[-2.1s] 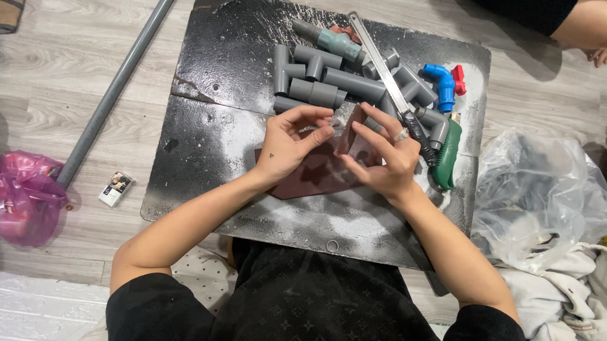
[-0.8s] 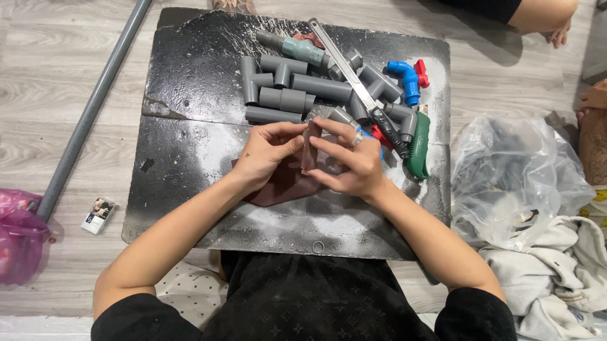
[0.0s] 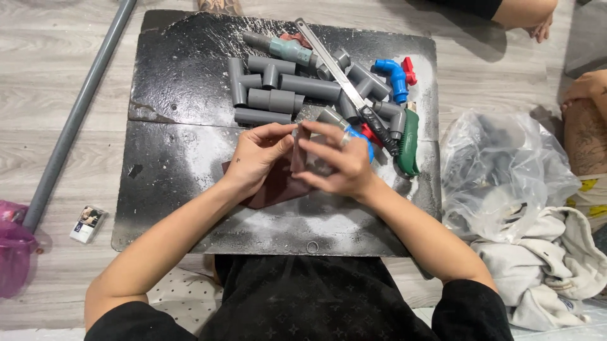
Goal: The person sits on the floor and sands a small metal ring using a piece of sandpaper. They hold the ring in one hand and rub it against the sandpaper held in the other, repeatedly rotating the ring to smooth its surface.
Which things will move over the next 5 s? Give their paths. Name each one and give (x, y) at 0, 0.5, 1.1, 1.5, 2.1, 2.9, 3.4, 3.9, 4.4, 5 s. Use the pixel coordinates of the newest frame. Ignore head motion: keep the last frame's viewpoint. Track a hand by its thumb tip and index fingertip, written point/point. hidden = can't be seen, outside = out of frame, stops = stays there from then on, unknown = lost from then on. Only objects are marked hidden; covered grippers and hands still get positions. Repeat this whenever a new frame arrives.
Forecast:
small metal ring: (294, 134) (300, 142) (297, 142) (298, 147) (300, 148) (301, 147) (294, 139) (292, 137) (296, 139) (295, 141)
left hand: (296, 136)/(296, 124) (302, 145)/(299, 131) (302, 149)/(299, 137) (301, 151)/(299, 137) (300, 148)/(299, 135) (301, 149)/(299, 135) (297, 142)/(296, 133) (295, 141)/(294, 133) (296, 144)/(297, 133) (297, 145)/(298, 136)
right hand: (294, 168)/(299, 140) (300, 162)/(303, 136) (293, 171)/(298, 143) (294, 173)/(297, 144) (295, 169)/(300, 140) (297, 164)/(305, 134) (297, 170)/(298, 149) stops

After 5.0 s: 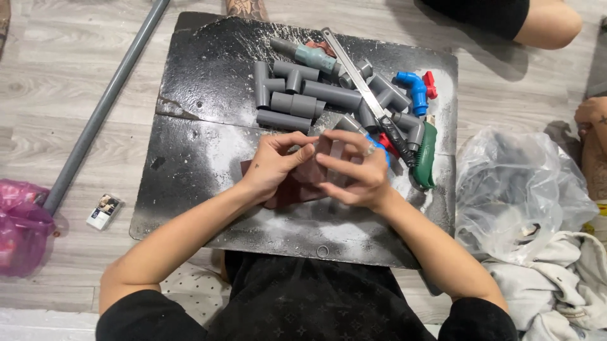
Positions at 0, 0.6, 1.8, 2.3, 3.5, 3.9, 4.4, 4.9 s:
reddish-brown sandpaper sheet: (300, 181) (323, 177) (328, 177) (327, 179) (310, 180) stops
right hand: (318, 178)/(318, 155) (338, 172)/(336, 150) (337, 172)/(338, 149) (338, 168)/(340, 145) (325, 173)/(325, 151) (326, 163)/(328, 138) (327, 166)/(329, 141) (323, 170)/(323, 148)

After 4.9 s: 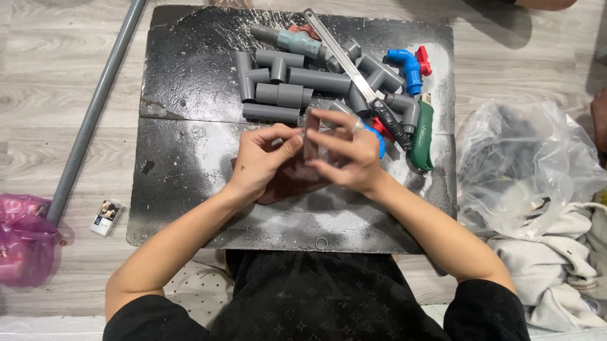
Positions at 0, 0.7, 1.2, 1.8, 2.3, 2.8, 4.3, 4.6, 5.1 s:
small metal ring: (303, 136) (301, 134) (305, 142) (304, 140) (307, 142) (298, 146) (299, 124) (302, 130) (305, 138)
left hand: (304, 138)/(304, 130) (302, 136)/(303, 130) (306, 141)/(305, 133) (306, 142)/(307, 137) (306, 144)/(307, 139) (300, 135)/(300, 141) (294, 126)/(301, 116) (303, 135)/(302, 116) (306, 142)/(305, 123)

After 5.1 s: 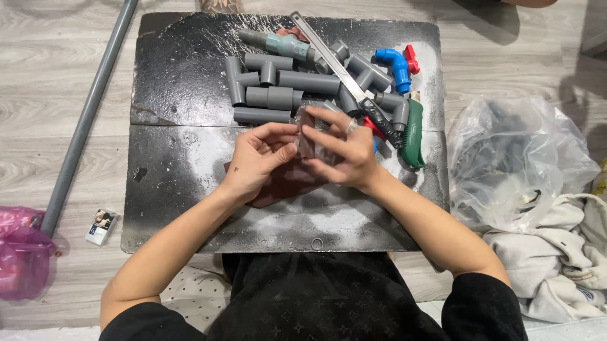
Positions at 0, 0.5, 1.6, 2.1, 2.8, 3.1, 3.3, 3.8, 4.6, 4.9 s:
left hand: (298, 144)/(296, 125) (296, 143)/(294, 129) (296, 146)/(292, 124) (291, 140)/(287, 119) (301, 152)/(293, 121) (300, 153)/(293, 119) (294, 146)/(287, 114) (292, 145)/(285, 108) stops
right hand: (304, 162)/(299, 135) (303, 168)/(296, 145) (303, 171)/(294, 148) (298, 175)/(290, 155) (305, 171)/(298, 148) (304, 172)/(296, 147) (299, 174)/(290, 154) (302, 174)/(295, 156) (299, 171)/(292, 153) (301, 168)/(294, 152)

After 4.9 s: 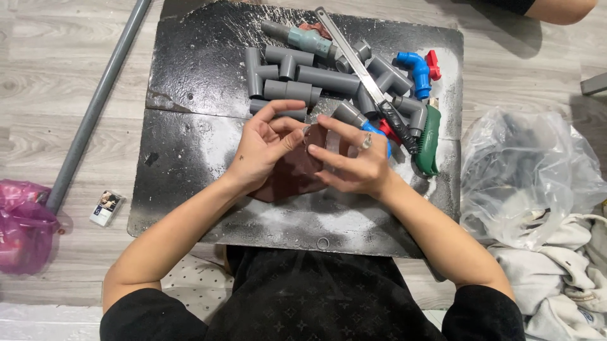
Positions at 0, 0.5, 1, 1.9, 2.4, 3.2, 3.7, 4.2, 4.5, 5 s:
small metal ring: (306, 131) (308, 138) (307, 137) (312, 133) (306, 130) (315, 139) (311, 136) (311, 134) (308, 131) (315, 143)
left hand: (306, 134)/(305, 104) (306, 133)/(304, 109) (302, 128)/(302, 108) (307, 133)/(304, 114) (299, 126)/(297, 109) (313, 143)/(306, 115) (309, 140)/(302, 111) (310, 141)/(300, 110) (309, 138)/(299, 110) (315, 148)/(304, 117)
right hand: (318, 166)/(312, 149) (319, 159)/(314, 143) (316, 154)/(310, 140) (317, 154)/(313, 138) (311, 160)/(308, 151) (318, 156)/(319, 134) (315, 159)/(316, 141) (312, 166)/(314, 144) (313, 169)/(312, 150) (318, 163)/(319, 141)

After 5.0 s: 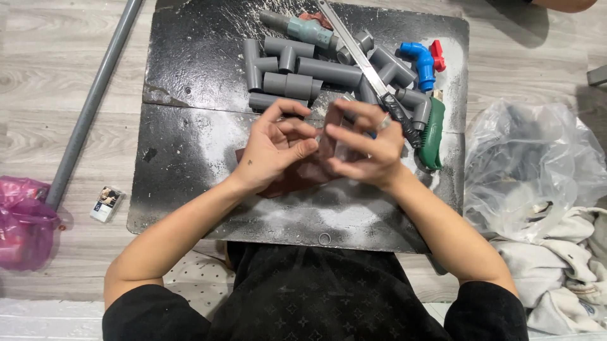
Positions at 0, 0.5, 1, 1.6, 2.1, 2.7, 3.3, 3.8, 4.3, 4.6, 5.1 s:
small metal ring: (318, 137) (315, 134) (313, 128) (312, 125) (313, 126) (313, 127) (313, 127) (312, 135) (309, 129) (311, 128) (316, 134)
left hand: (317, 142)/(306, 110) (315, 138)/(304, 105) (313, 134)/(305, 103) (310, 129)/(301, 99) (313, 133)/(303, 101) (313, 131)/(303, 102) (314, 132)/(302, 101) (311, 128)/(301, 100) (308, 126)/(298, 97) (308, 127)/(298, 97) (313, 134)/(304, 102)

